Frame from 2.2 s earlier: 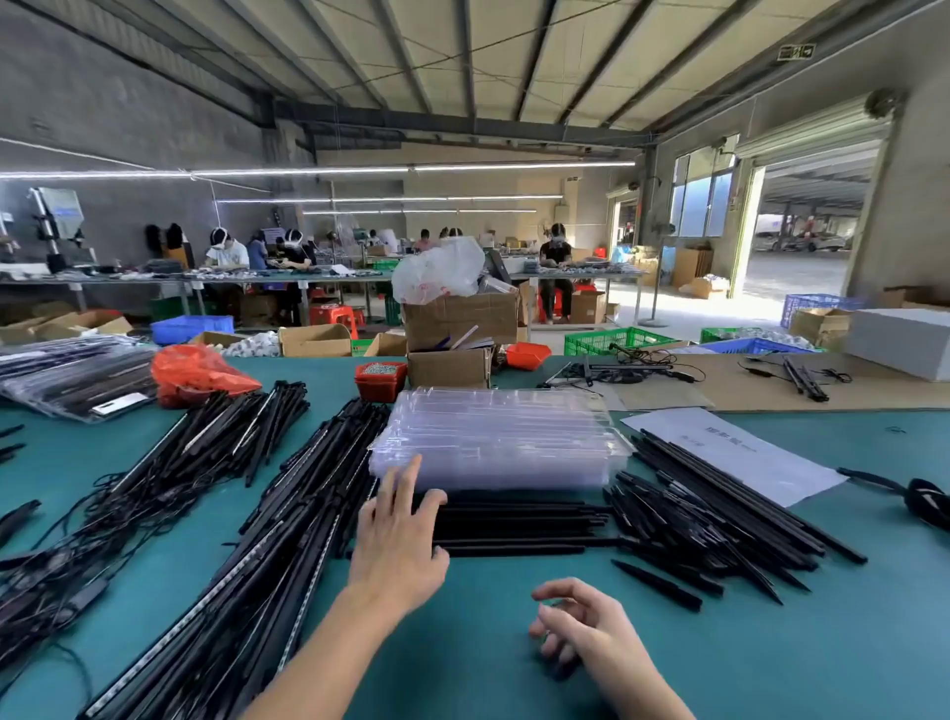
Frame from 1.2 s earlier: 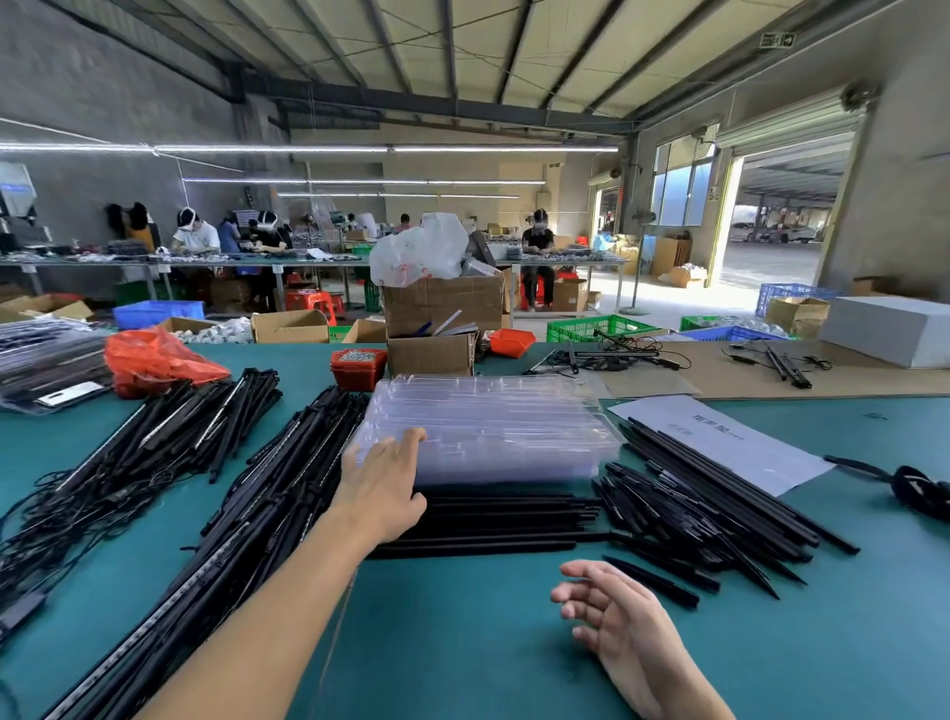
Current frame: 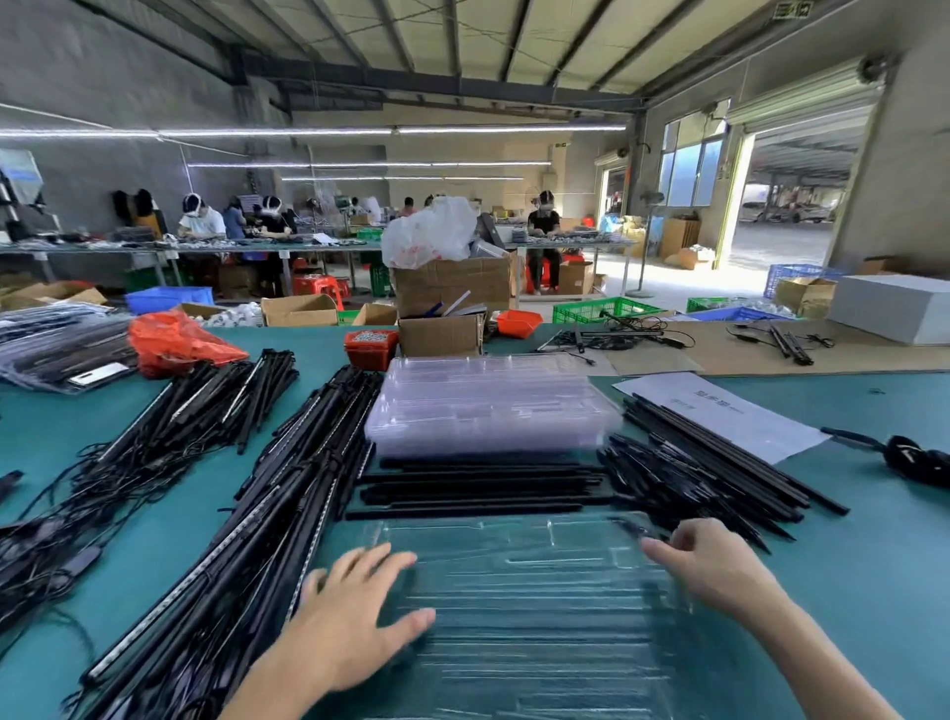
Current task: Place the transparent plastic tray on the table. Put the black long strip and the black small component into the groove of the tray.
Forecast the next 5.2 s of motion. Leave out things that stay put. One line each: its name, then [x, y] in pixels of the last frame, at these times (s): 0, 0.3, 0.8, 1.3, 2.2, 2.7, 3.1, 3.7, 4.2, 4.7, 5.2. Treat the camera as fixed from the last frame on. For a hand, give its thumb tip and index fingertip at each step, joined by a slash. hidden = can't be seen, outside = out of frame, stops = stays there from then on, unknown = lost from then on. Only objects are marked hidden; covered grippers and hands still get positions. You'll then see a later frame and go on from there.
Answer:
clear plastic clamshell tray: [520, 631] [507, 634] [498, 640] [500, 637] [497, 614] stops
long black rod: [463, 511] [463, 511] [463, 511] [475, 506] [518, 623] [509, 615] [501, 613] stops
small black pointed stake: [635, 531] hidden hidden hidden hidden hidden [655, 543] [669, 551] [697, 526] [566, 681] [568, 681]
left hand: [429, 606]/[414, 547] [408, 608]/[394, 556] [434, 517]/[425, 497] [423, 500]/[418, 501] [431, 629]/[441, 616] [450, 617]/[443, 600] [438, 606]/[443, 546] [436, 590]/[424, 540] stops
right hand: [637, 541]/[675, 568] [605, 547]/[629, 543] [604, 543]/[626, 542] [611, 535]/[632, 532] [660, 534]/[656, 517] [668, 548]/[685, 533] [662, 533]/[667, 537] [681, 556]/[670, 559] [681, 524]/[681, 516] [580, 692]/[568, 674] [572, 691]/[563, 677]

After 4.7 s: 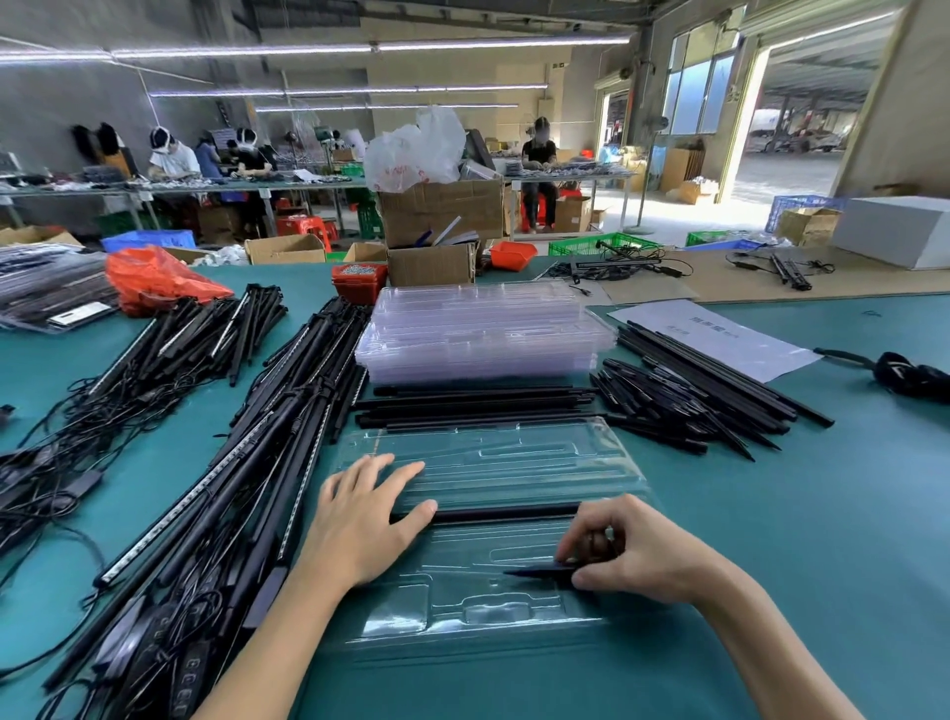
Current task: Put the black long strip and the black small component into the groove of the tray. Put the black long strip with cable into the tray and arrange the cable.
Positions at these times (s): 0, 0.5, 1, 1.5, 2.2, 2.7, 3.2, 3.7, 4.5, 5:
small black pointed stake: [557, 573] [561, 573] [571, 553] [541, 556] stops
black LED strip lamp with cable: hidden hidden hidden hidden hidden hidden [231, 507] [244, 512] [300, 515] [400, 554]
left hand: [428, 496]/[421, 455] [429, 496]/[420, 456] [428, 497]/[420, 457] [428, 497]/[419, 456] [430, 497]/[421, 459] [350, 418]/[345, 392] [295, 425]/[286, 413] [306, 432]/[284, 411] [338, 380]/[289, 388] [467, 368]/[444, 420]
right hand: [569, 582]/[558, 567] [562, 581]/[553, 569] [581, 556]/[575, 551] [551, 548]/[546, 550] [607, 474]/[604, 462] [619, 479]/[610, 461] [616, 477]/[606, 459] [616, 477]/[607, 459] [555, 408]/[543, 419] [498, 375]/[485, 402]

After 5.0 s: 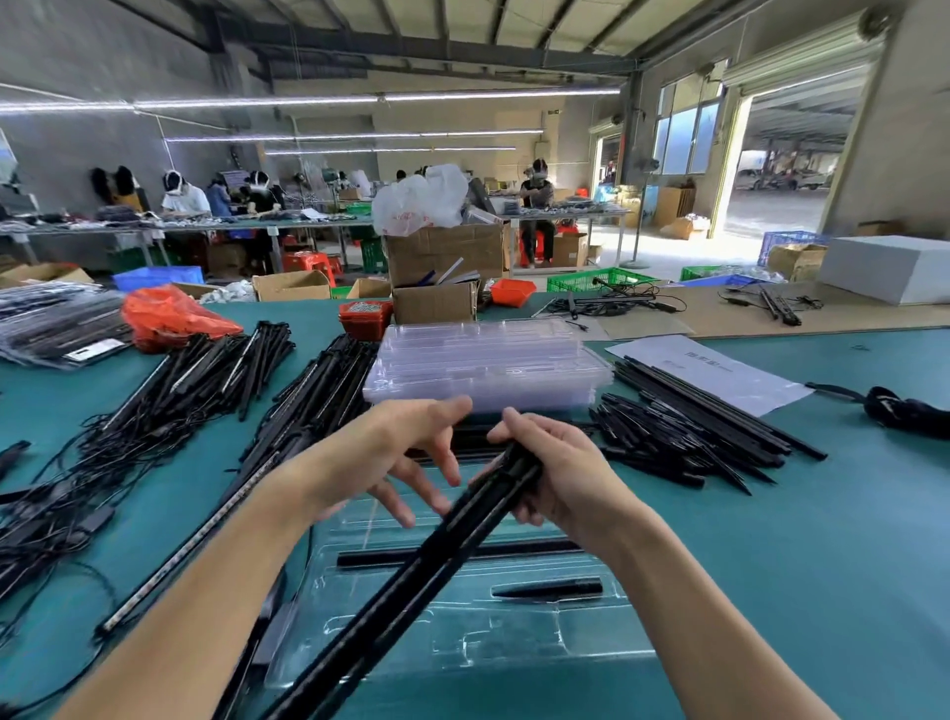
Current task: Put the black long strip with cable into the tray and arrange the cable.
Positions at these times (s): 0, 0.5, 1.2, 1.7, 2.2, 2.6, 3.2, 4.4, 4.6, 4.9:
black LED strip lamp with cable: [408, 586] [428, 518] [337, 497] [427, 440] [430, 435] [436, 527] [444, 527] [458, 525] [476, 530] [475, 544]
left hand: [473, 408]/[451, 455] [491, 360]/[502, 414] [357, 333]/[402, 370] [322, 341]/[375, 353] [311, 403]/[356, 403] [338, 450]/[386, 465] [330, 465]/[380, 477] [325, 472]/[368, 484] [347, 474]/[390, 487] [367, 490]/[374, 503]
right hand: [501, 413]/[489, 438] [552, 382]/[491, 436] [520, 470]/[507, 514] [501, 524]/[486, 555] [547, 449]/[543, 424] [535, 377]/[523, 340] [619, 370]/[624, 358] [627, 378]/[634, 382] [658, 344]/[654, 337] [656, 446]/[644, 434]

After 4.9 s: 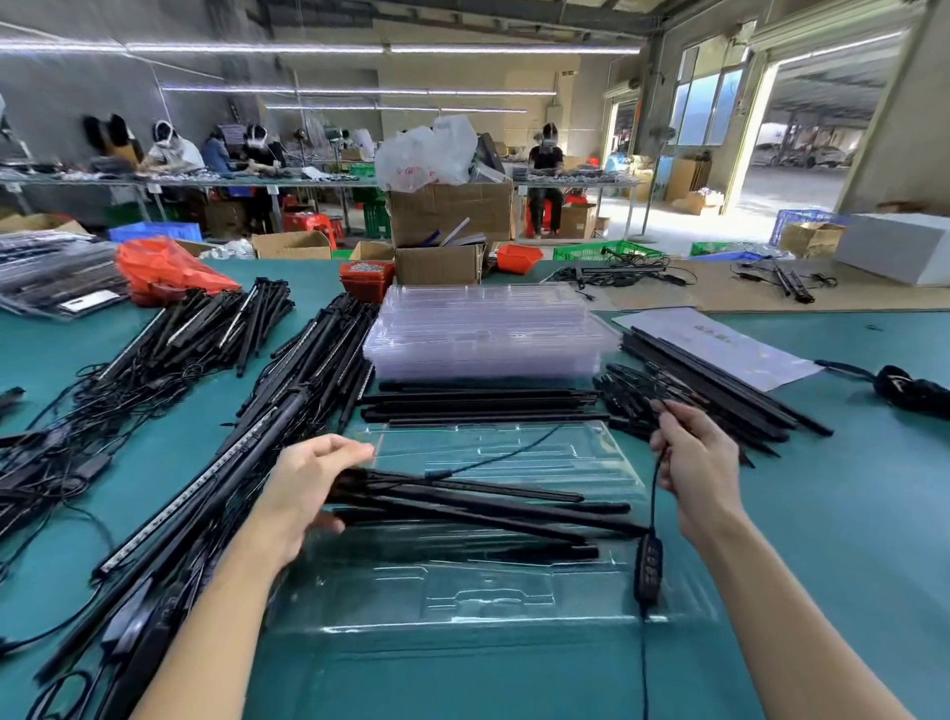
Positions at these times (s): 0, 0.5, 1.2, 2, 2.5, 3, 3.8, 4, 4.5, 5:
black LED strip lamp with cable: [475, 505] [480, 528] [485, 530] [481, 536] [480, 529] stops
left hand: [367, 447]/[374, 460] [392, 486]/[375, 508] [443, 542]/[423, 532] [433, 504]/[414, 515] [447, 513]/[418, 455] [456, 509]/[414, 445] [558, 466]/[529, 432] [469, 402]/[475, 388] [505, 521]/[492, 520] [507, 600]/[490, 588]
right hand: [664, 414]/[652, 402] [666, 444]/[653, 434] [665, 435]/[649, 428] [662, 440]/[649, 435] [645, 429]/[628, 422] [606, 357]/[607, 355] [612, 380]/[611, 364] [600, 397]/[590, 369] [613, 410]/[601, 414] [621, 441]/[606, 438]

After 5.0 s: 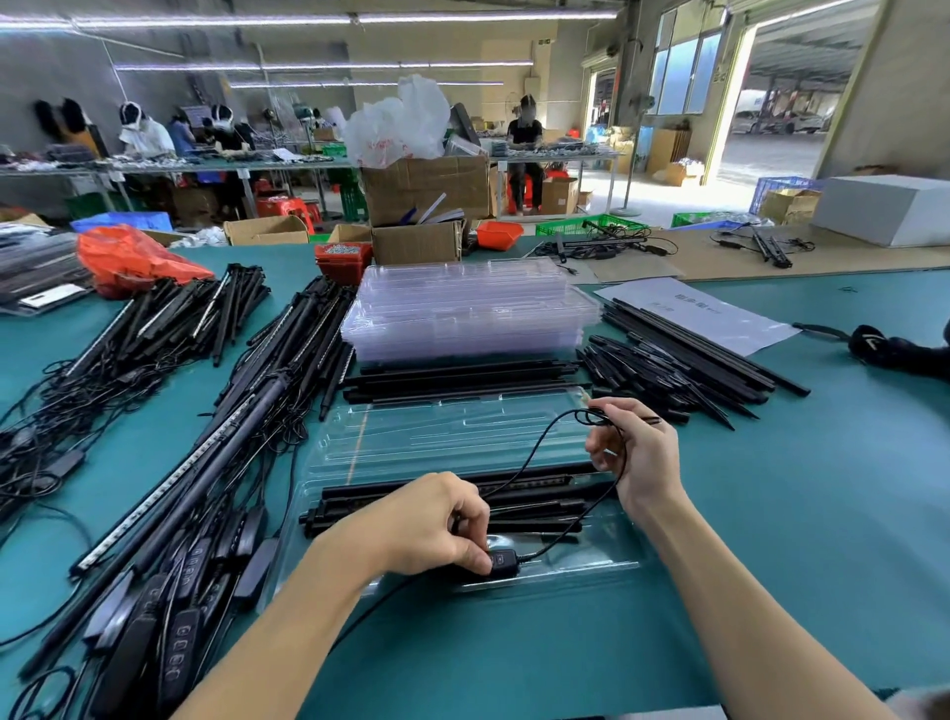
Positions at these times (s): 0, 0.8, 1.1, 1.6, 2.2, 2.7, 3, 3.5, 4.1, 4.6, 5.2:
left hand: [494, 571]/[476, 560] [497, 556]/[513, 539] [521, 439]/[510, 388] [488, 454]/[492, 446] [481, 445]/[490, 439] [478, 438]/[486, 430] [480, 438]/[485, 423] [467, 461]/[442, 425] stops
right hand: [603, 410]/[588, 408] [612, 416]/[590, 411] [540, 404]/[549, 411] [515, 451]/[526, 440] [530, 455]/[536, 412] [527, 462]/[528, 432] [554, 419]/[547, 421] [616, 401]/[597, 404] [550, 480]/[574, 507] [548, 563]/[571, 508] [578, 555]/[583, 509]

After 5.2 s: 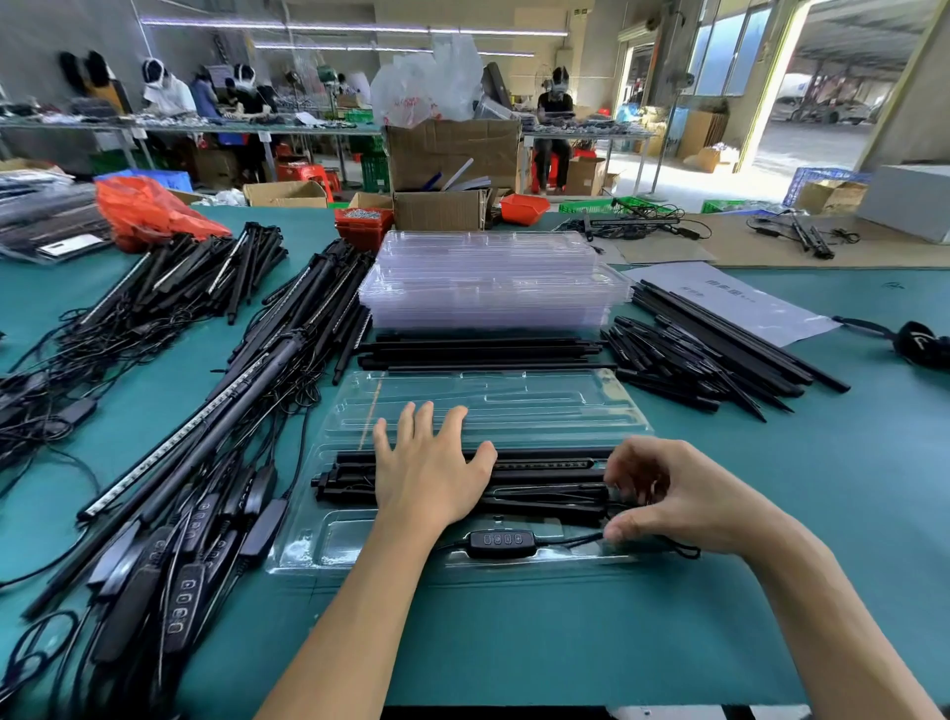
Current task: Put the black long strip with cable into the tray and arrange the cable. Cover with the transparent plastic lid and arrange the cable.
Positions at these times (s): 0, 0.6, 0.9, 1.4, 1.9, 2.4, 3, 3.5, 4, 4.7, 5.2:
clear plastic clamshell tray: [484, 457] [484, 457] [484, 457] [484, 457] [484, 457] [484, 457] [486, 454] [482, 443] [499, 468] [509, 483] [502, 474]
left hand: [485, 436]/[460, 402] [486, 436]/[461, 403] [485, 436]/[462, 402] [484, 437]/[461, 403] [488, 437]/[463, 403] [523, 455]/[462, 403] [378, 401]/[346, 409] [306, 423]/[312, 372] [293, 363]/[329, 417] [483, 439]/[410, 449] [501, 475]/[452, 406]
right hand: [597, 538]/[605, 491] [583, 545]/[610, 513] [588, 558]/[641, 489] [619, 552]/[620, 526] [616, 544]/[616, 536] [614, 535]/[616, 524] [613, 538]/[603, 509] [613, 542]/[634, 533] [618, 532]/[669, 411] [619, 540]/[665, 413] [633, 525]/[675, 402]

